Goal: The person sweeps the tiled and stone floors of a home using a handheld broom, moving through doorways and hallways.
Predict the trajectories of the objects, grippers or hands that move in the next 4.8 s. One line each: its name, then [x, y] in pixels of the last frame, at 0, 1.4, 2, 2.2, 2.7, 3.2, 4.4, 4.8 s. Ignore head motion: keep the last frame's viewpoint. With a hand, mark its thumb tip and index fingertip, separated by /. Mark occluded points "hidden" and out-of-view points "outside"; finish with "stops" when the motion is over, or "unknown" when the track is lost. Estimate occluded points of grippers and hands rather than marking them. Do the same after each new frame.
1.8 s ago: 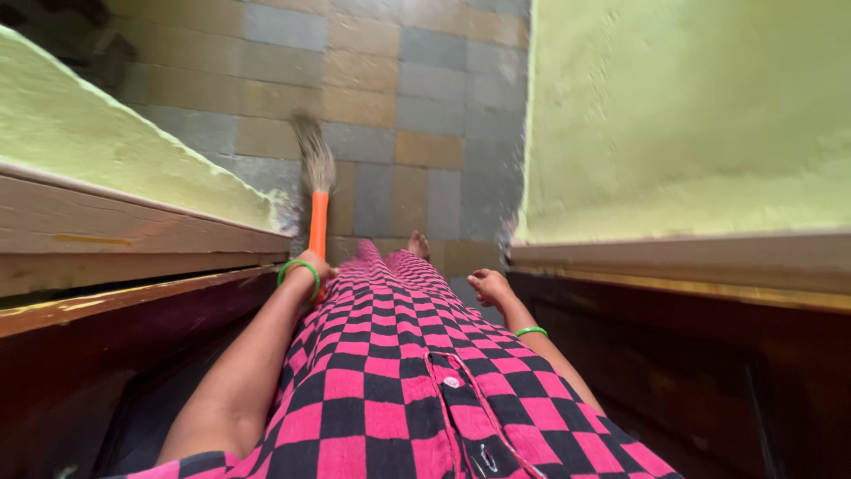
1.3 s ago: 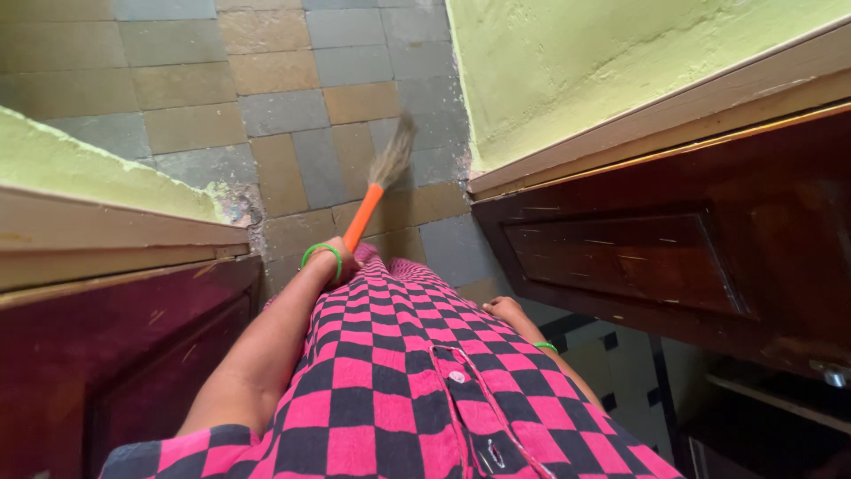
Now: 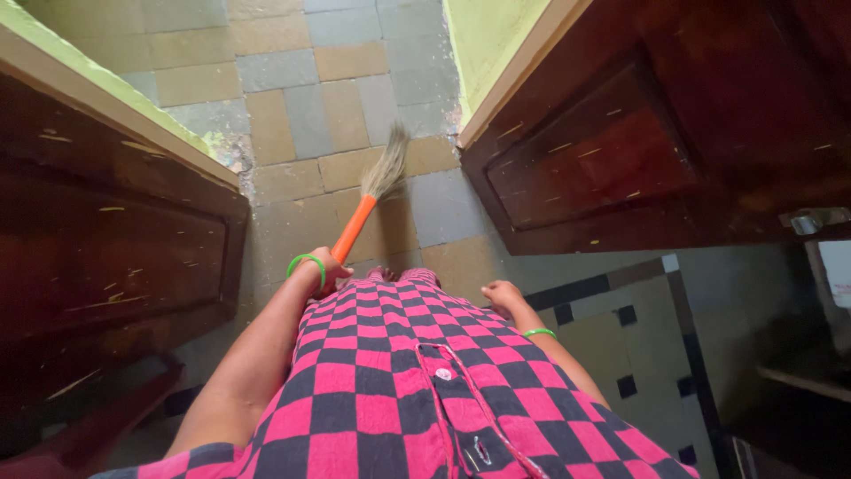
grass broom with orange handle: [367, 204] [403, 331] [376, 405] [428, 395] [437, 458] outside outside outside
left hand: [350, 275]/[334, 271] [399, 405]/[379, 398] [409, 474]/[394, 478] [444, 476]/[427, 473] outside outside outside outside
right hand: [480, 288]/[485, 287] [523, 396]/[526, 388] [563, 421]/[564, 415] [569, 426]/[569, 420] outside outside outside outside

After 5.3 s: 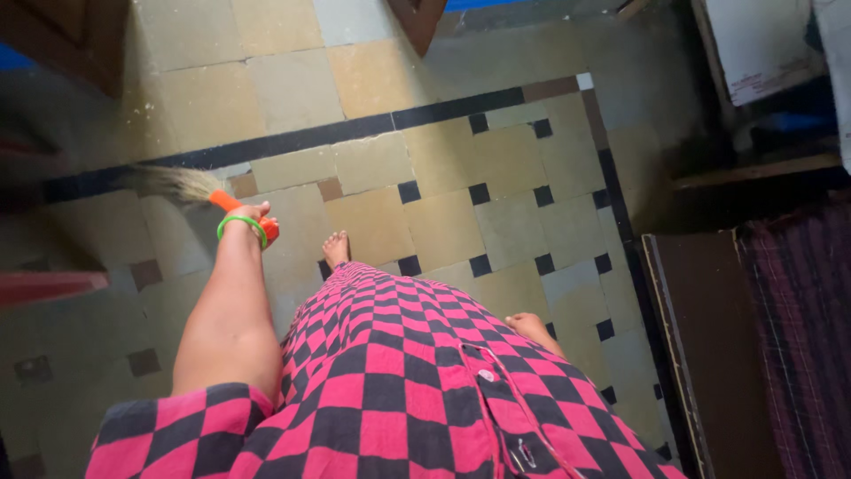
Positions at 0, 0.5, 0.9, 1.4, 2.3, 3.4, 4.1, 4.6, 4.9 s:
grass broom with orange handle: [221, 200] [302, 121] [358, 200] [278, 281] [365, 358] [311, 445] outside outside outside
left hand: [269, 201]/[262, 210] [301, 201]/[287, 192] [308, 272]/[301, 255] [295, 365]/[283, 371] [316, 427]/[310, 413] outside outside outside outside
right hand: [502, 314]/[507, 317] [478, 272]/[481, 272] [477, 288]/[480, 290] [475, 321]/[478, 320] [467, 434]/[475, 429] outside outside outside outside

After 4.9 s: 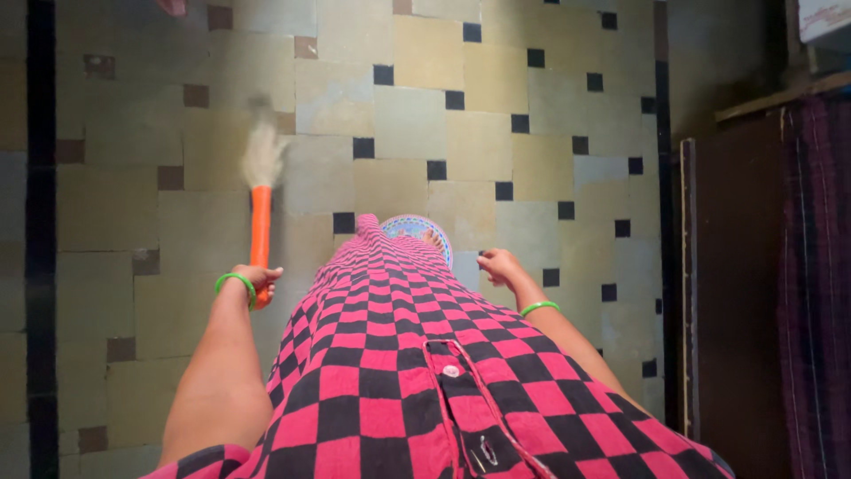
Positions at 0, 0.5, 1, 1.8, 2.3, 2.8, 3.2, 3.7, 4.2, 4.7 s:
grass broom with orange handle: [262, 197] [267, 226] [402, 236] [515, 304] [360, 312] [253, 358] [277, 368] [409, 371] [516, 408] [436, 421]
left hand: [282, 270]/[272, 278] [301, 286]/[292, 290] [398, 302]/[388, 303] [466, 344]/[460, 348] [327, 373]/[343, 380] [253, 422]/[262, 432] [275, 418]/[285, 425] [418, 429]/[411, 428] [450, 454]/[444, 441] outside
right hand: [477, 258]/[480, 259] [488, 318]/[494, 316] [536, 391]/[536, 394] [555, 391]/[555, 390] [531, 403]/[534, 398] [465, 434]/[472, 423] [494, 468]/[499, 459] outside outside outside

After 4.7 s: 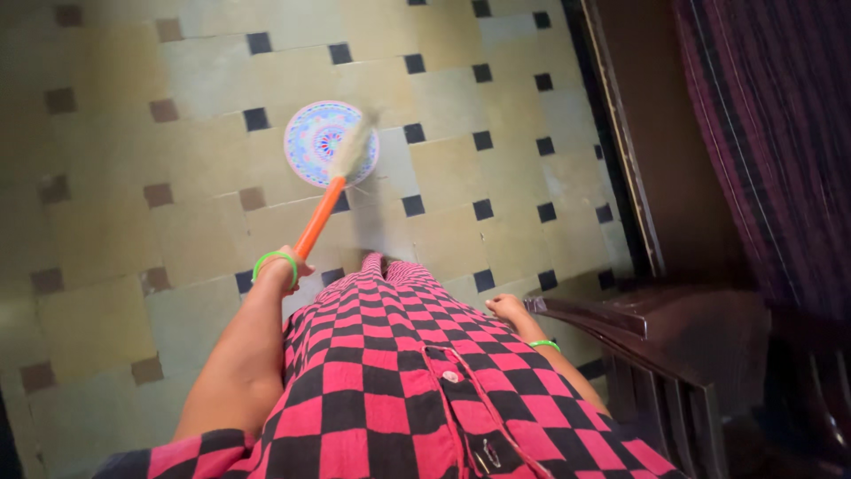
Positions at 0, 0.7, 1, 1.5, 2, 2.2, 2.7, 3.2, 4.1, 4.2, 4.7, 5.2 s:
grass broom with orange handle: [334, 188] [122, 313] [209, 276] [385, 284] [383, 313] [311, 326] [81, 426] [121, 433] outside outside outside outside
left hand: [314, 272]/[300, 272] [183, 360]/[172, 367] [241, 346]/[231, 347] [351, 358]/[339, 346] [337, 406]/[324, 394] [287, 425]/[273, 419] outside outside outside outside outside outside
right hand: [481, 299]/[486, 300] [393, 346]/[400, 340] [436, 393]/[444, 391] [481, 446]/[483, 447] [501, 411]/[502, 414] [476, 387]/[480, 383] [379, 436]/[390, 425] [391, 468]/[402, 454] outside outside outside outside

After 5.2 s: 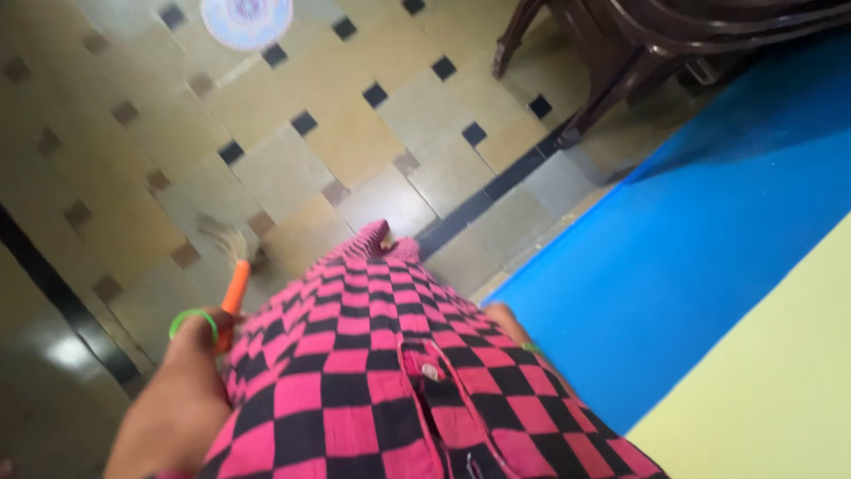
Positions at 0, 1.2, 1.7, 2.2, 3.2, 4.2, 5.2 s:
grass broom with orange handle: [241, 270] [333, 196] [186, 255] [88, 306] [272, 375] [132, 225] [199, 373]
left hand: [245, 316]/[233, 324] [262, 255]/[266, 242] [162, 369]/[153, 356] [143, 364]/[137, 372] [176, 434]/[186, 412] [84, 305]/[77, 290] [85, 411]/[105, 379]
right hand: [472, 311]/[476, 317] [464, 330]/[467, 332] [390, 300]/[397, 299] [366, 369]/[376, 368] [347, 447]/[365, 440] [232, 463]/[252, 460] outside

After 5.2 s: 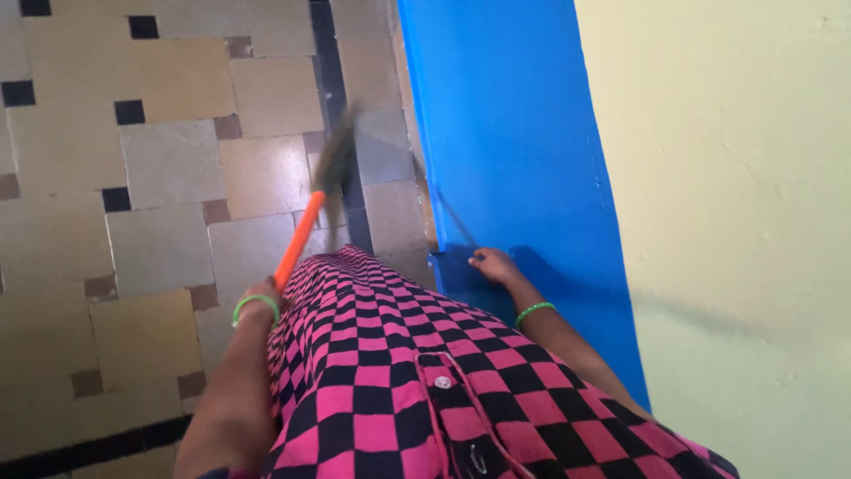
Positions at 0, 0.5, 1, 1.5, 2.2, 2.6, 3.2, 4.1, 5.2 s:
grass broom with orange handle: [314, 204] [263, 287] [384, 277] [261, 385] outside [170, 302] [212, 188] [44, 48] outside
left hand: [290, 303]/[272, 285] [295, 368]/[281, 377] [342, 377]/[334, 353] outside outside [199, 415]/[173, 410] [173, 300]/[160, 283] [67, 160]/[47, 155] outside/[12, 15]
right hand: [468, 261]/[476, 254] [481, 306]/[484, 297] [485, 347]/[491, 346] [415, 375]/[420, 366] [373, 369]/[383, 358] [366, 295]/[374, 291] [380, 266]/[390, 268] [300, 155]/[316, 169] outside

